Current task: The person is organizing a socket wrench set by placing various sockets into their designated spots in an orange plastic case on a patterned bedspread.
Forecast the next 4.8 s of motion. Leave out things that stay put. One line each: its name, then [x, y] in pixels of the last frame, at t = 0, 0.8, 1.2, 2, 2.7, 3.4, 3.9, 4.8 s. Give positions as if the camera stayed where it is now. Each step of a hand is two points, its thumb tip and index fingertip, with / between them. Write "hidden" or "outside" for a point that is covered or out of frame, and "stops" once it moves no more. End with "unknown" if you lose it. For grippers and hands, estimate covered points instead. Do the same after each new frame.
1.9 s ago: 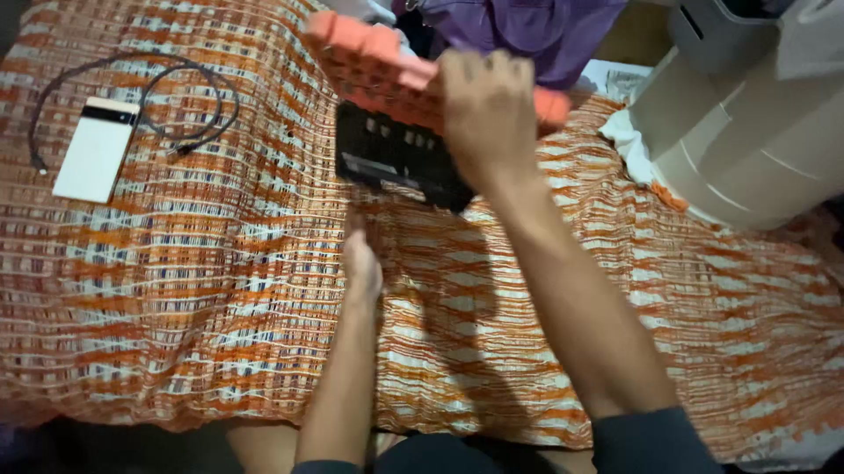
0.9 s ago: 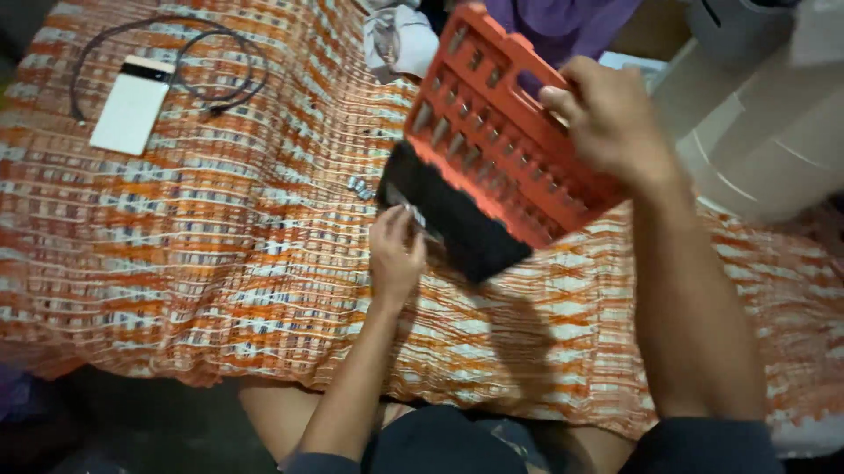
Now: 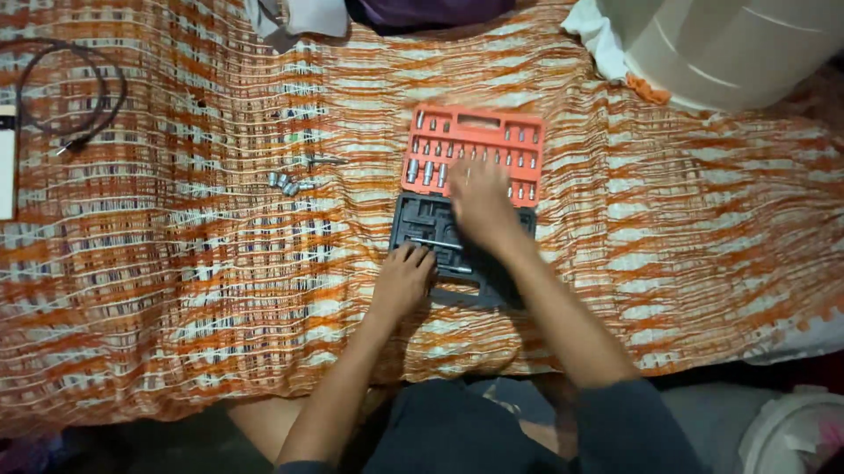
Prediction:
orange and black socket case: [467, 204] [467, 215] [467, 215] [460, 209] [458, 237] stops
long steel extension bar: [435, 244] [416, 263] [352, 241] [250, 206] stops
short thin steel bar: [452, 269] [419, 282] [436, 258] [289, 232] stops
left hand: [434, 273]/[433, 255] [404, 284]/[406, 270] [292, 241]/[303, 236] [394, 242]/[378, 219] [390, 215]/[386, 196] [395, 180]/[392, 168] [395, 180]/[394, 167] [296, 190]/[286, 177]
right hand: [456, 192]/[452, 175] [428, 284]/[435, 276] [448, 269]/[448, 260] [458, 190]/[467, 181] [433, 212]/[447, 193] [411, 182]/[400, 159] [400, 153]/[406, 154] [367, 177]/[375, 165]

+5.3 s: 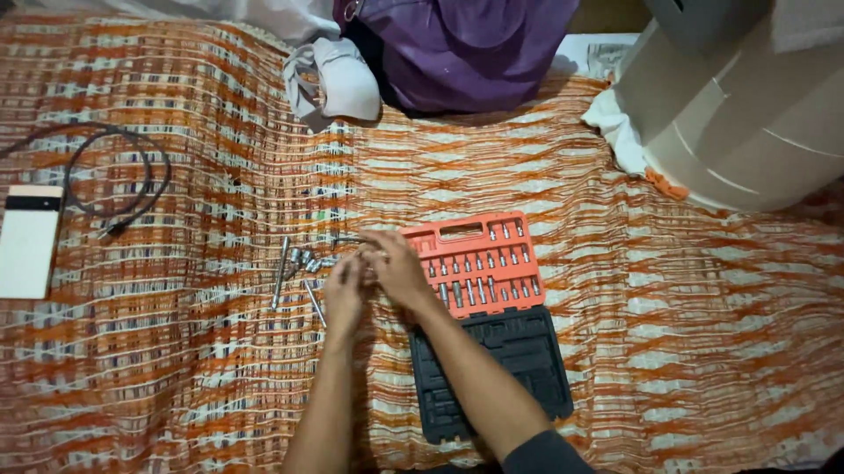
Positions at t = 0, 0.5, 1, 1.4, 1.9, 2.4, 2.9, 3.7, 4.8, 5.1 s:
left hand: [358, 262]/[367, 255] [375, 271]/[353, 254] [450, 274]/[440, 244] [343, 269]/[323, 251] [399, 301]/[393, 285] [324, 275]/[338, 269] [382, 308]/[380, 292] [405, 281]/[404, 271] [344, 289]/[355, 279] [270, 274]/[283, 266]
right hand: [369, 253]/[362, 235] [479, 223]/[500, 220] [475, 235]/[476, 235] [497, 231]/[504, 233] [508, 227]/[513, 234] [518, 238]/[510, 223] [507, 238]/[508, 233] [412, 276]/[415, 272] [363, 286]/[362, 277] [429, 265]/[434, 263]

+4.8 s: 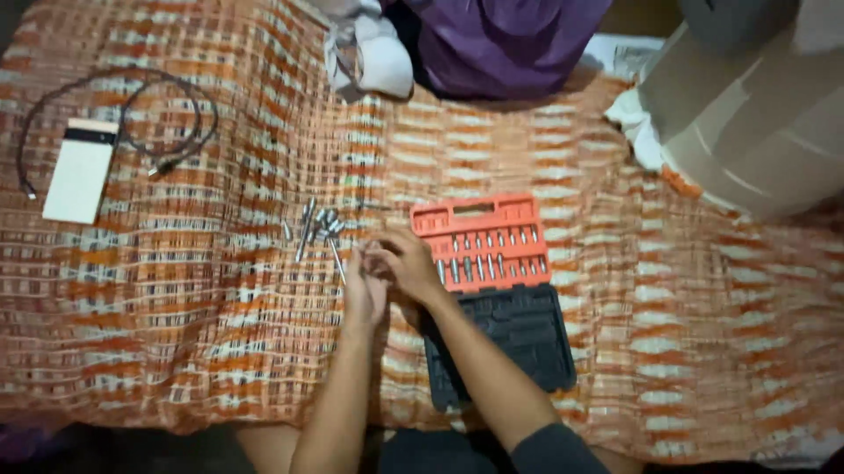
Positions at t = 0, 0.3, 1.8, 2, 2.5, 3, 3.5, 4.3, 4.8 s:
left hand: [364, 252]/[375, 243] [297, 229]/[309, 224] [356, 250]/[353, 238] [413, 271]/[413, 253] [390, 253]/[391, 252] [380, 275]/[359, 257] [435, 305]/[433, 288] [320, 248]/[329, 237] [434, 308]/[422, 283]
right hand: [383, 248]/[382, 240] [445, 237]/[449, 237] [459, 253]/[464, 255] [459, 249]/[464, 250] [464, 236]/[464, 238] [467, 244]/[472, 246] [468, 257]/[473, 255] [481, 236]/[485, 227] [486, 239]/[499, 234]

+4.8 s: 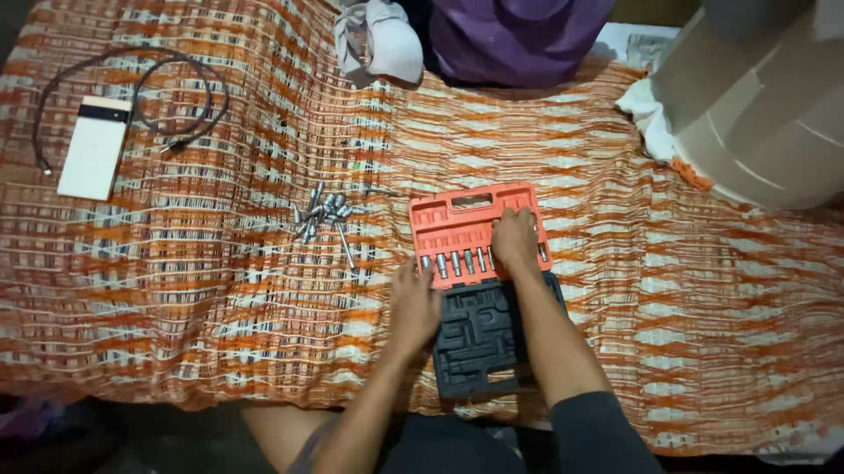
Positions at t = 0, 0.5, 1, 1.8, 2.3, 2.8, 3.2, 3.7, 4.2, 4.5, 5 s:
deep chrome socket: [456, 263] [456, 263] [456, 263] [456, 263] [452, 267] [449, 270] [458, 265] [271, 234] [286, 239] stops
left hand: [441, 290]/[429, 265] [443, 290]/[432, 259] [348, 226]/[311, 202] [339, 225]/[315, 203] [458, 276]/[448, 257] [451, 277]/[443, 256] [466, 280]/[464, 272] [336, 234]/[305, 221] [438, 294]/[425, 260] [426, 282]/[420, 262] [428, 290]/[419, 266]
right hand: [494, 224]/[507, 219] [492, 234]/[493, 236] [507, 231]/[517, 221] [518, 228]/[529, 229] [412, 229]/[417, 225] [514, 223]/[528, 220] [538, 220]/[547, 224] [468, 220]/[470, 217] [436, 261]/[439, 256] [423, 272]/[437, 258] [423, 268]/[437, 263]

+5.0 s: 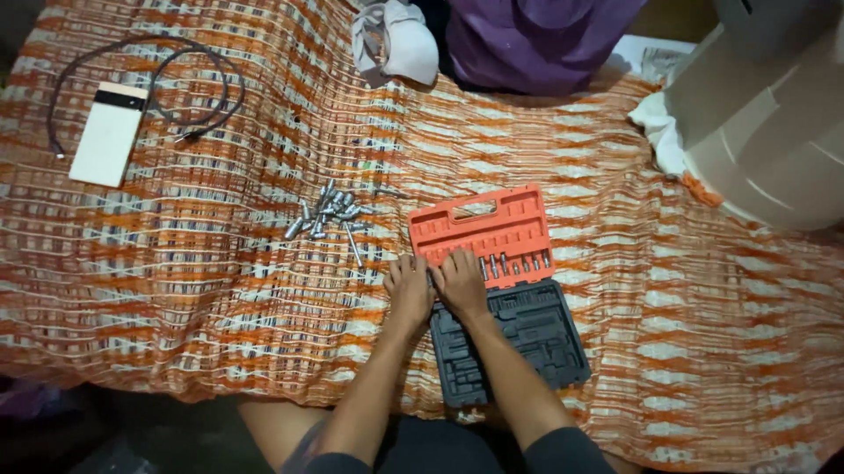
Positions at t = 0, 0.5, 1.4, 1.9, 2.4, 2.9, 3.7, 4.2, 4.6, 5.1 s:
left hand: [433, 291]/[425, 266] [412, 278]/[405, 277] [461, 294]/[453, 278] [461, 292]/[446, 269] [343, 236]/[323, 222] [447, 277]/[444, 266] [386, 268]/[384, 265] [488, 269]/[486, 264] [487, 281]/[495, 269] [327, 226]/[322, 224]
right hand: [430, 269]/[444, 265] [458, 234]/[462, 252] [473, 261]/[479, 254] [468, 252]/[476, 250] [480, 268]/[493, 265] [487, 267]/[496, 264] [493, 262]/[508, 268] [528, 246]/[522, 258] [525, 250]/[523, 261] [484, 252]/[489, 253]

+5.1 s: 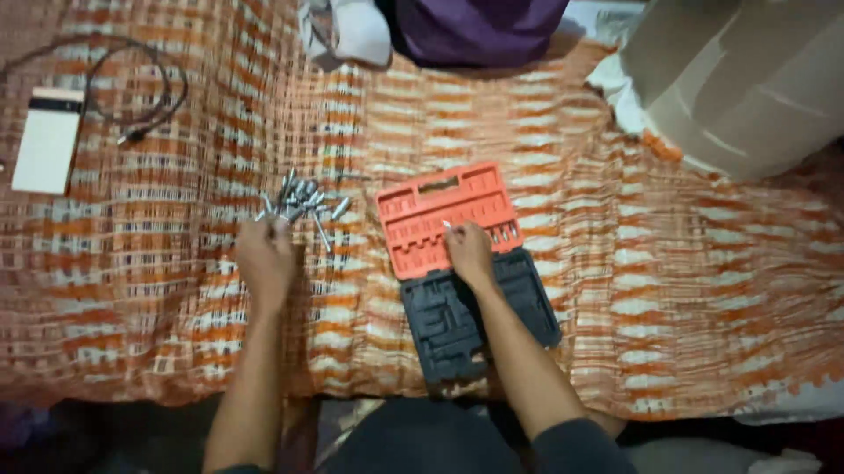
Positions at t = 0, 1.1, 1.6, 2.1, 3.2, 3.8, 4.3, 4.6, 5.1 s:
left hand: [280, 227]/[276, 225] [394, 268]/[391, 242] [405, 207]/[403, 189] [282, 216]/[290, 209] [307, 215]/[315, 214] [383, 296]/[376, 282] [395, 320]/[381, 297] [296, 323]/[264, 314] [241, 338]/[233, 339]
right hand: [447, 233]/[453, 233] [487, 248]/[486, 244] [500, 239]/[503, 235] [488, 236]/[507, 235] [515, 244]/[517, 240] [456, 254]/[464, 252] [461, 249]/[467, 235] [585, 297]/[601, 284] [578, 305]/[609, 289]

